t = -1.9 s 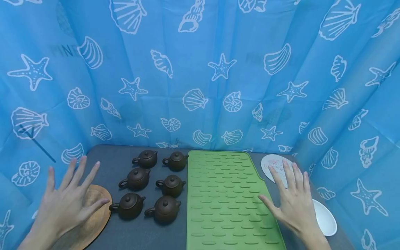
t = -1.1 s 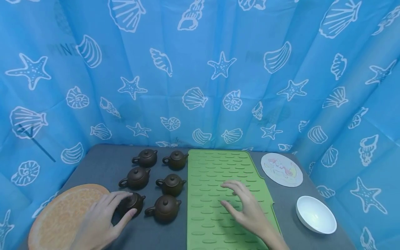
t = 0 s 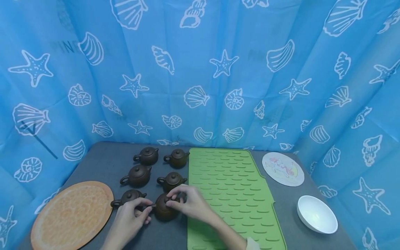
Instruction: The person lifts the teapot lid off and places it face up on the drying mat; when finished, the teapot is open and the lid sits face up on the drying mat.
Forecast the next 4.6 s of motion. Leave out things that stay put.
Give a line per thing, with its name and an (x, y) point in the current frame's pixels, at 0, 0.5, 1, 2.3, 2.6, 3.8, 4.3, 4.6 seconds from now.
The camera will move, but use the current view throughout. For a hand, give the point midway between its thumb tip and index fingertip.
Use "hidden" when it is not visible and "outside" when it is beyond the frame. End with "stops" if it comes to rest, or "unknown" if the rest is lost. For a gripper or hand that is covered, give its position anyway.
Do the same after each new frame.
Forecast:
brown clay teapot lid: (165, 202) (165, 202) (171, 198) (202, 194) (201, 195) stops
right hand: (170, 201) (170, 200) (177, 195) (205, 194) (203, 195) (197, 182) (182, 177) (177, 177)

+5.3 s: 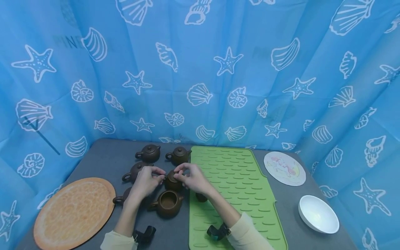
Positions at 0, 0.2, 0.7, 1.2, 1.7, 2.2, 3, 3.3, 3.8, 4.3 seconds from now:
brown clay teapot lid: (174, 175) (174, 175) (190, 176) (208, 177) (220, 184) (221, 193) stops
left hand: (168, 175) (168, 175) (168, 175) (168, 176) (168, 176) (168, 175) (168, 175) (168, 173) (170, 161) (171, 153)
right hand: (178, 175) (179, 174) (195, 175) (211, 174) (221, 185) (224, 192) (222, 191) (222, 185) (206, 166) (189, 152)

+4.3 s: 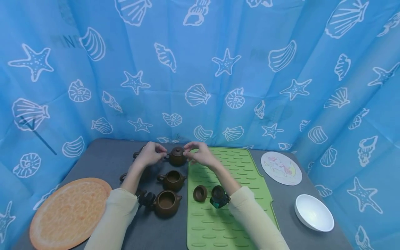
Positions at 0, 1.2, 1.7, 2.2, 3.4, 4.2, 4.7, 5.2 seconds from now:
brown clay teapot lid: (177, 151) (179, 151) (188, 155) (216, 170) (237, 194) stops
left hand: (170, 153) (170, 152) (170, 153) (171, 153) (171, 153) (170, 152) (154, 147) (139, 150)
right hand: (187, 152) (181, 149) (193, 154) (219, 166) (237, 193) (235, 189) (222, 174) (191, 163)

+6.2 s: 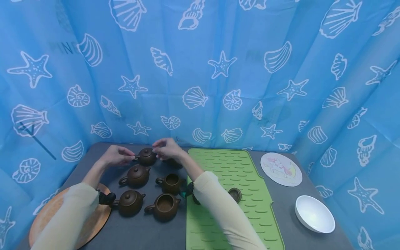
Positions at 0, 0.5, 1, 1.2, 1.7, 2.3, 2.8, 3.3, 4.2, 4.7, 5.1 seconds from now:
brown clay teapot lid: (146, 152) (146, 153) (146, 153) (146, 151) (163, 147) (188, 159) (198, 168) (200, 174) stops
left hand: (138, 157) (138, 157) (138, 157) (139, 156) (139, 157) (138, 157) (138, 157) (138, 157) (137, 157) (136, 159) (132, 166)
right hand: (157, 149) (151, 150) (149, 150) (151, 148) (166, 146) (193, 157) (200, 166) (203, 174) (200, 176) (202, 172) (195, 170)

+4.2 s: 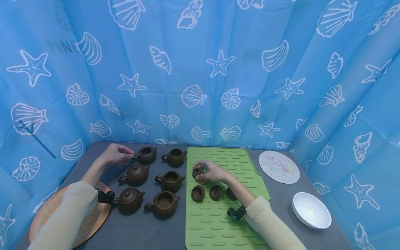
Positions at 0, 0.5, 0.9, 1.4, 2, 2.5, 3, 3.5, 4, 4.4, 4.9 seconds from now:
brown clay teapot lid: (136, 169) (136, 169) (136, 169) (136, 169) (136, 169) (136, 171) (135, 170) (143, 167) (169, 168) (192, 163) (208, 163)
left hand: (137, 155) (135, 158) (131, 165) (126, 173) (125, 177) stops
right hand: (199, 174) (201, 170) (193, 168) (175, 169) (148, 165) (139, 167) (137, 167) (146, 165) (172, 167) (196, 158) (211, 161)

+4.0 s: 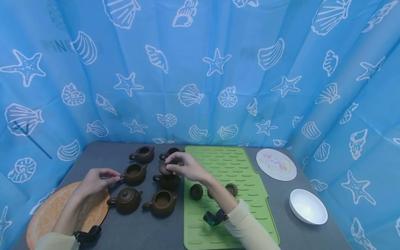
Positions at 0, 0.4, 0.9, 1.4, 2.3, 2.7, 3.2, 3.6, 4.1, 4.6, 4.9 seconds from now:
brown clay teapot lid: (166, 167) (190, 162) (206, 162) (211, 164) (210, 171) stops
left hand: (123, 177) (123, 178) (123, 177) (123, 177) (123, 178) (123, 177) (121, 177) (117, 182) (114, 192) (112, 199) (113, 198)
right hand: (170, 166) (193, 157) (208, 160) (214, 163) (214, 169) (212, 169) (214, 165) (205, 167) (187, 175) (156, 187) (136, 192)

